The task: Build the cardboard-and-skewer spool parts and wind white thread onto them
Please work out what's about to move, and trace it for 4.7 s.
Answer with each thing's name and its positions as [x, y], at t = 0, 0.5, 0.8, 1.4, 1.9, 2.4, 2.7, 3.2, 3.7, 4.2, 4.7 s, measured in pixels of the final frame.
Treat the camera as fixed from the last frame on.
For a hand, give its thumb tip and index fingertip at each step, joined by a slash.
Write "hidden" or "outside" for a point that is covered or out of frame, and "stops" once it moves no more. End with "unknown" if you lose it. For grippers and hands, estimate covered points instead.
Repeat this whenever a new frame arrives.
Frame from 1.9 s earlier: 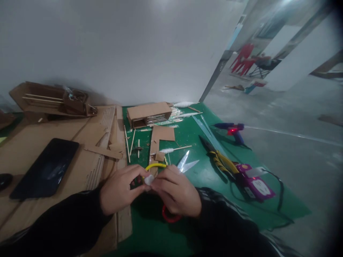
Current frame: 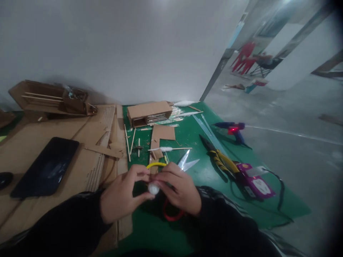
small ball of white thread: [153, 188] [150, 178] [145, 170] [153, 187] [153, 186] [151, 178] [151, 179] [154, 183] [155, 188] [144, 240] [144, 240]
left hand: [151, 193]/[149, 172] [151, 186]/[153, 174] [144, 175]/[150, 165] [152, 191]/[149, 180] [151, 192]/[155, 181] [148, 181]/[152, 171] [150, 181]/[155, 174] [151, 186]/[150, 178] [152, 189]/[156, 181] [146, 181]/[151, 183] [138, 175]/[143, 176]
right hand: [156, 182]/[151, 180] [157, 181]/[151, 183] [156, 190]/[151, 192] [159, 180]/[154, 178] [157, 179]/[150, 178] [154, 188]/[151, 191] [161, 188]/[153, 188] [160, 178]/[154, 177] [158, 177]/[151, 176] [154, 178]/[154, 183] [149, 198]/[145, 191]

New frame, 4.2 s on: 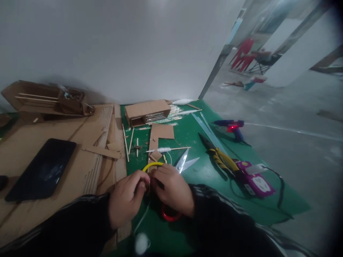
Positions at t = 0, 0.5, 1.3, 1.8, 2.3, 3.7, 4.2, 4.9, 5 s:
small ball of white thread: [141, 243] [141, 243] [148, 199] [157, 176] [151, 183] [151, 177] [150, 192] [152, 179] [153, 179]
left hand: [144, 182]/[149, 183] [136, 176]/[141, 177] [141, 190]/[150, 181] [149, 191]/[144, 205] [141, 183]/[137, 199] [148, 191]/[148, 200] [143, 178]/[143, 185] [149, 193]/[150, 201] [148, 192]/[149, 200]
right hand: [152, 178]/[152, 184] [147, 200]/[143, 192] [148, 207]/[144, 196] [156, 181]/[156, 170] [152, 190]/[147, 181] [150, 183]/[153, 174] [154, 201]/[150, 184] [150, 187]/[153, 174] [149, 191]/[153, 175]

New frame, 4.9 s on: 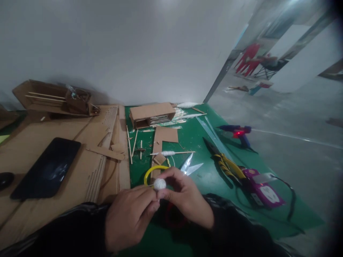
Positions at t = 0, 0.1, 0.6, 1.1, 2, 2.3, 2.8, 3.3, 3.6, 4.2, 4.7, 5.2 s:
small ball of white thread: [160, 186] [161, 186] [158, 211] [162, 191] [160, 207] [165, 202] [164, 188] [163, 196] [162, 207] [166, 196] [167, 186] [165, 192]
skewer spool wound with white thread: [168, 153] [168, 153] [168, 153] [168, 153] [168, 153] [168, 153] [168, 153] [168, 153] [168, 153] [168, 153] [162, 160] [161, 160]
left hand: [156, 200]/[156, 209] [154, 199]/[155, 208] [153, 191]/[151, 198] [159, 194]/[157, 200] [155, 193]/[154, 201] [156, 188]/[157, 195] [162, 205]/[160, 211] [156, 200]/[155, 208] [156, 190]/[153, 196] [159, 191]/[158, 198] [161, 206]/[162, 210] [160, 211]/[169, 206]
right hand: [157, 195]/[160, 181] [157, 198]/[160, 182] [159, 233]/[163, 203] [158, 208]/[157, 185] [157, 231]/[166, 203] [160, 225]/[159, 190] [157, 206]/[165, 185] [156, 223]/[165, 197] [156, 237]/[165, 204] [156, 220]/[164, 193] [157, 199]/[169, 183] [159, 205]/[166, 189]

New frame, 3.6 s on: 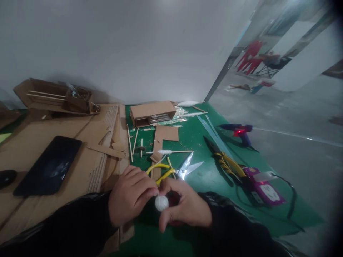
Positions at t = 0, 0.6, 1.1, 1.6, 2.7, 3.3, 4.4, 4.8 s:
small ball of white thread: [162, 203] [166, 193] [167, 182] [165, 189] [164, 177] [157, 186] [162, 176] [161, 177]
skewer spool wound with white thread: [166, 152] [166, 152] [162, 157] [161, 157] [161, 157] [160, 156] [159, 158] [158, 159]
left hand: [156, 186]/[154, 193] [159, 188]/[158, 195] [161, 202]/[162, 206] [160, 207]/[169, 202] [156, 198]/[160, 203] [152, 189]/[155, 194] [161, 187]/[163, 191] [157, 191]/[159, 197]
right hand: [157, 232]/[165, 200] [157, 216]/[164, 189] [157, 195]/[169, 180] [160, 201]/[166, 186] [169, 180]/[165, 172] [161, 193]/[157, 182] [165, 177]/[160, 171] [160, 184]/[163, 175]

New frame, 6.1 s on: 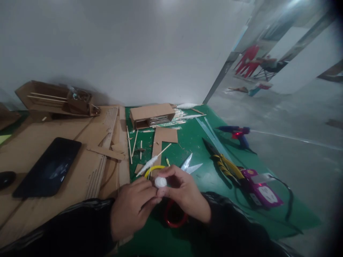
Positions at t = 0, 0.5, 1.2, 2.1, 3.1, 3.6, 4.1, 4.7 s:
small ball of white thread: [161, 183] [161, 186] [161, 183] [161, 175] [155, 187] [159, 194] [153, 187] [157, 197]
left hand: [159, 197]/[158, 204] [155, 196]/[161, 201] [156, 199]/[161, 205] [154, 199]/[153, 199] [155, 191]/[156, 184] [160, 200]/[160, 188] [155, 190]/[157, 179] [155, 204]/[156, 178]
right hand: [157, 194]/[162, 179] [157, 201]/[166, 184] [161, 185]/[159, 181] [165, 175]/[159, 172] [162, 192]/[160, 198] [167, 186]/[165, 192] [175, 177]/[174, 184] [171, 178]/[166, 183]

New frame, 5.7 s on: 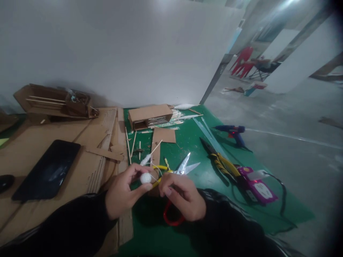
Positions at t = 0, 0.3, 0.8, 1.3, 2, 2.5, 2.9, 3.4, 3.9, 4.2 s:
small ball of white thread: [146, 178] [147, 177] [154, 184] [154, 189] [150, 182] [151, 180] [153, 183] [152, 180] [153, 188] [155, 191]
left hand: [150, 183]/[148, 174] [150, 181]/[148, 171] [152, 186]/[159, 176] [153, 194]/[152, 184] [149, 186]/[151, 179] [151, 184]/[151, 175] [152, 188]/[154, 178] [149, 184]/[152, 175] [151, 193]/[154, 174] [154, 197]/[161, 184]
right hand: [166, 188]/[163, 196] [161, 194]/[158, 203] [163, 203]/[157, 209] [169, 174]/[164, 175] [157, 183]/[154, 183] [157, 193]/[157, 200] [156, 185]/[151, 183] [154, 187]/[150, 190] [175, 173]/[166, 182] [164, 170]/[157, 176]

